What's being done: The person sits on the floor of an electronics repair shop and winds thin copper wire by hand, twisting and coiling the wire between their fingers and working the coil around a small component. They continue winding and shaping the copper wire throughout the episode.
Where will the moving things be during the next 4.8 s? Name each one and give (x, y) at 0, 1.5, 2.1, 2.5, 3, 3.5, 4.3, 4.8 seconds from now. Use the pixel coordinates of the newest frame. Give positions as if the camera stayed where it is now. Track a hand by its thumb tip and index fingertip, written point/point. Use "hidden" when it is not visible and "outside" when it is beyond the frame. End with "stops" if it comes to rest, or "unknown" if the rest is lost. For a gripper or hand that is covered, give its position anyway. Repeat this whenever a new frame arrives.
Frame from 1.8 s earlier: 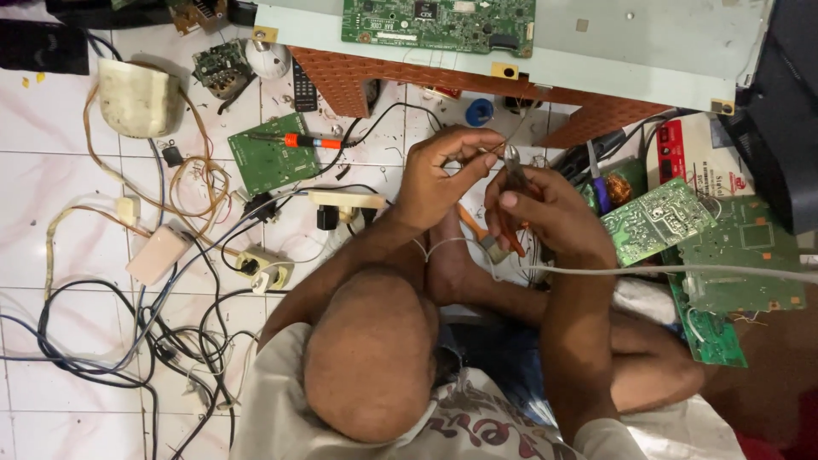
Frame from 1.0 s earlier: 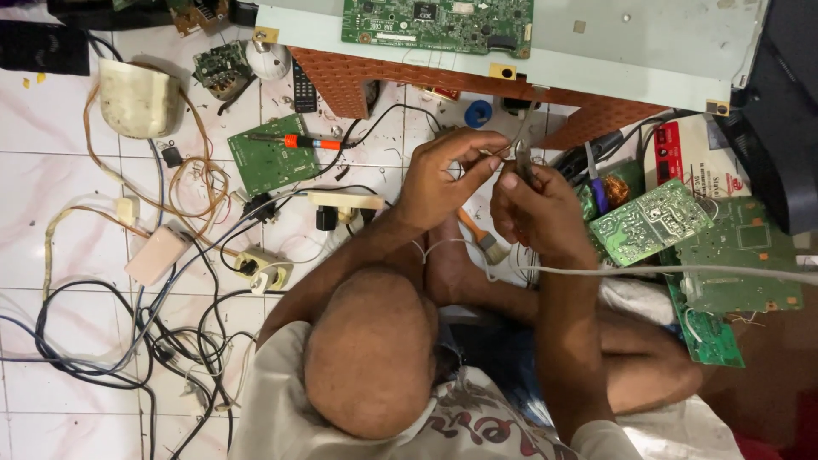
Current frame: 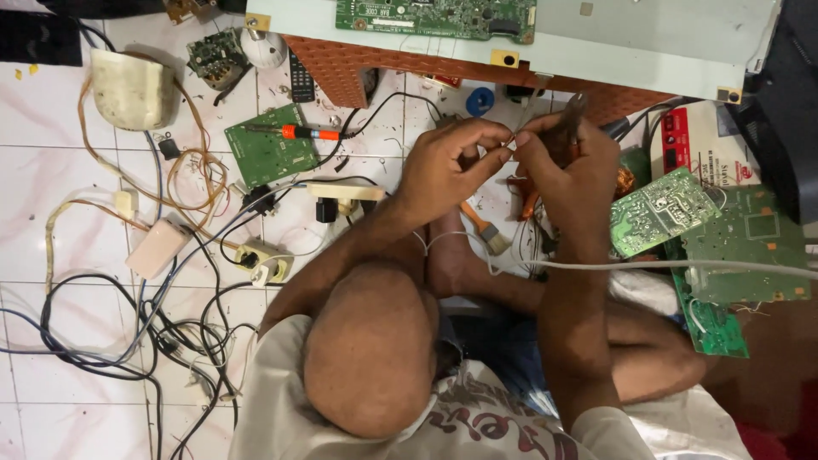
orange-handled cutting pliers: (562, 134) (564, 160) (566, 156) (539, 128) (558, 134) (563, 127) (564, 127) (569, 153)
left hand: (502, 153)/(511, 137) (502, 156)/(518, 135) (491, 154)/(502, 134) (488, 151)/(499, 138) (504, 151)/(511, 156) (486, 153)/(493, 173) (487, 171)/(495, 189) (500, 181)/(511, 140)
right hand: (528, 133)/(529, 134) (509, 152)/(529, 147) (530, 142)/(536, 140) (499, 128)/(507, 124) (521, 126)/(526, 128) (523, 121)/(529, 124) (529, 122)/(535, 121) (517, 147)/(536, 136)

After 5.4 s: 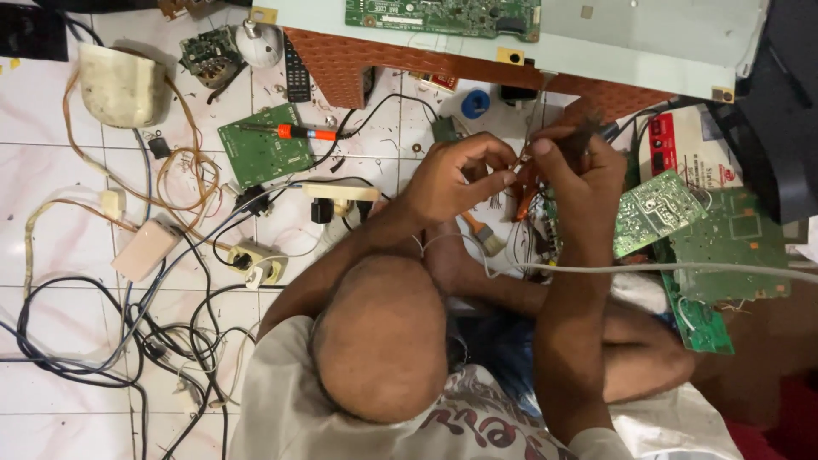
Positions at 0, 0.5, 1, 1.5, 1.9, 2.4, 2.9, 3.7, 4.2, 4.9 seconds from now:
orange-handled cutting pliers: (571, 148) (563, 148) (561, 146) (561, 144) (579, 153) (582, 153) (573, 155) (552, 150) (581, 171) (566, 149)
left hand: (510, 181)/(516, 162) (499, 170)/(507, 177) (509, 170)/(505, 171) (499, 166)/(508, 167) (508, 175)/(524, 154) (508, 167)/(523, 159) (501, 164)/(515, 166) (506, 171)/(522, 164) (513, 182)/(531, 137) (503, 171)/(517, 163)
right hand: (532, 147)/(537, 143) (529, 149)/(529, 152) (528, 146)/(533, 144) (541, 145)/(535, 146) (536, 144)/(542, 143) (551, 141)/(550, 145) (553, 140)/(552, 146) (523, 148)/(522, 153) (534, 164)/(543, 162) (541, 139)/(539, 141)

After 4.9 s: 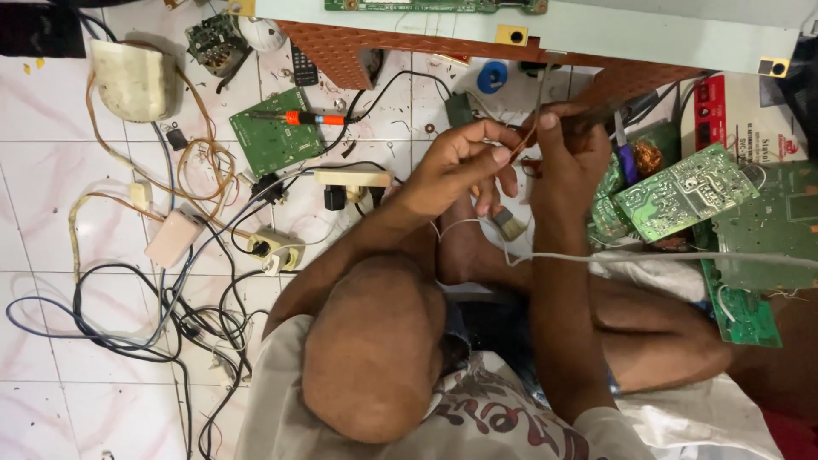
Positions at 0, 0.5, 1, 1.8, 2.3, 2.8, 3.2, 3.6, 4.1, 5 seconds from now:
orange-handled cutting pliers: (578, 128) (576, 145) (583, 204) (574, 197) (560, 212) (546, 214) (539, 206) stops
thin copper-coloured wire lead: (527, 137) (526, 142) (523, 148) (509, 144) (532, 146) (562, 141) (563, 149) stops
left hand: (502, 157)/(519, 146) (505, 172)/(531, 132) (503, 182)/(534, 146) (500, 176)/(502, 153) (503, 168)/(515, 164) (520, 167)/(540, 155) (522, 173)/(543, 161) (522, 175)/(546, 161) (521, 178)/(545, 165) (518, 176)/(541, 168)
right hand: (548, 117)/(547, 119) (556, 138)/(563, 120) (553, 214)/(559, 200) (540, 211)/(551, 200) (533, 215)/(530, 196) (539, 222)/(520, 215) (545, 212)/(530, 209) (550, 211)/(520, 211) stops

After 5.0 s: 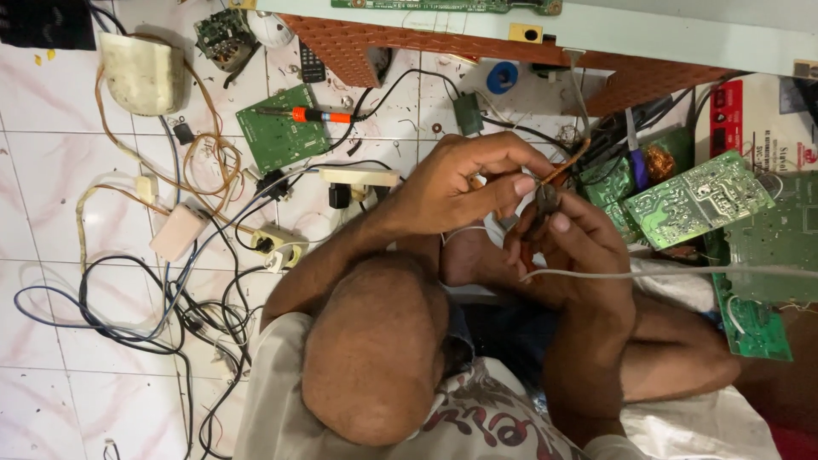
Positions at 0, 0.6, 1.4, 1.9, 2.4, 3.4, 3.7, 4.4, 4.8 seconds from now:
orange-handled cutting pliers: (542, 215) (542, 214) (588, 192) (596, 182) (587, 176) (591, 177) (586, 173) (602, 192) (615, 198)
thin copper-coloured wire lead: (571, 158) (571, 159) (575, 152) (573, 152) (565, 155) (573, 144) (567, 143) (559, 146) (572, 152)
left hand: (523, 180)/(547, 172) (520, 175)/(545, 170) (567, 163)/(569, 163) (582, 158)/(578, 174) (559, 142)/(567, 154) (562, 155)/(571, 162) (548, 146)/(558, 147) (551, 137)/(571, 137) (556, 151)/(558, 117)
right hand: (561, 215)/(524, 220) (550, 216)/(532, 228) (549, 187)/(561, 185) (562, 179)/(566, 183) (558, 185)/(558, 184) (566, 190)/(570, 167) (555, 194)/(554, 175) (555, 194)/(563, 181) (559, 192)/(571, 187)

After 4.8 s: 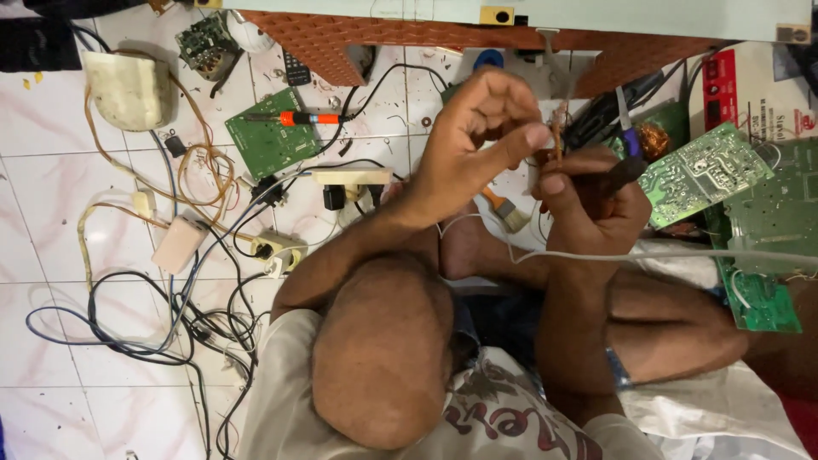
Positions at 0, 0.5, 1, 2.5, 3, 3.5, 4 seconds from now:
orange-handled cutting pliers: (606, 183) (606, 188) (603, 178) (573, 195) (575, 175) (579, 176) (575, 204)
left hand: (539, 139)/(539, 103) (538, 166)/(558, 126) (541, 180)/(559, 131) (544, 173)/(553, 127) (539, 155)/(554, 149) (551, 185)/(561, 138) (549, 163)/(552, 150)
right hand: (548, 179)/(560, 174) (536, 180)/(562, 171) (537, 171)/(564, 162) (549, 191)/(570, 173) (558, 177)/(552, 171) (551, 179)/(555, 169) (543, 201)/(551, 187)

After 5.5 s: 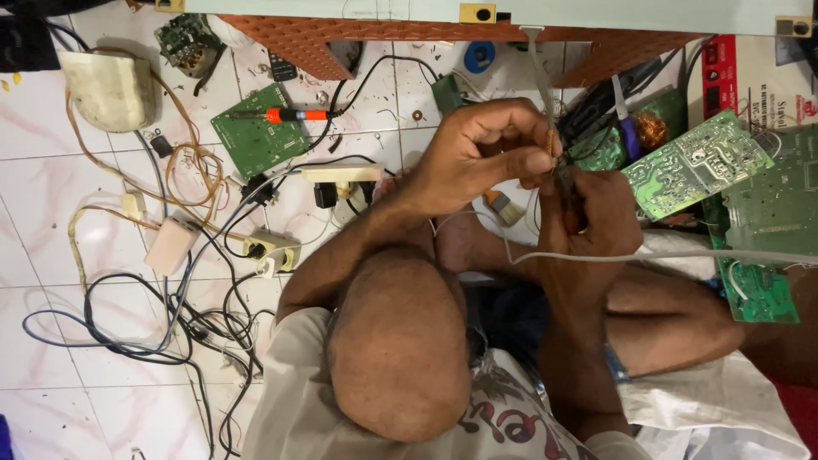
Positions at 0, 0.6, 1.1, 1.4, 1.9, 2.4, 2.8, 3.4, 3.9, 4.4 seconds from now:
orange-handled cutting pliers: (567, 198) (573, 190) (566, 198) (565, 198) (563, 198) (564, 197) (580, 187) (575, 193) (590, 205) (564, 211)
left hand: (547, 164)/(551, 153) (539, 148)/(551, 139) (540, 147)/(553, 138) (543, 152)/(553, 139) (546, 152)/(557, 142) (540, 155)/(552, 143) (547, 156)/(556, 142) (554, 150)/(541, 178) (541, 145)/(539, 176) (536, 140)/(542, 169)
right hand: (546, 168)/(558, 175) (544, 177)/(542, 183) (540, 180)/(556, 177) (542, 179)/(556, 179) (542, 182)/(553, 184) (542, 191)/(556, 180) (544, 176)/(557, 170) (553, 156)/(561, 177) (548, 197)/(571, 177) (531, 207)/(551, 184)

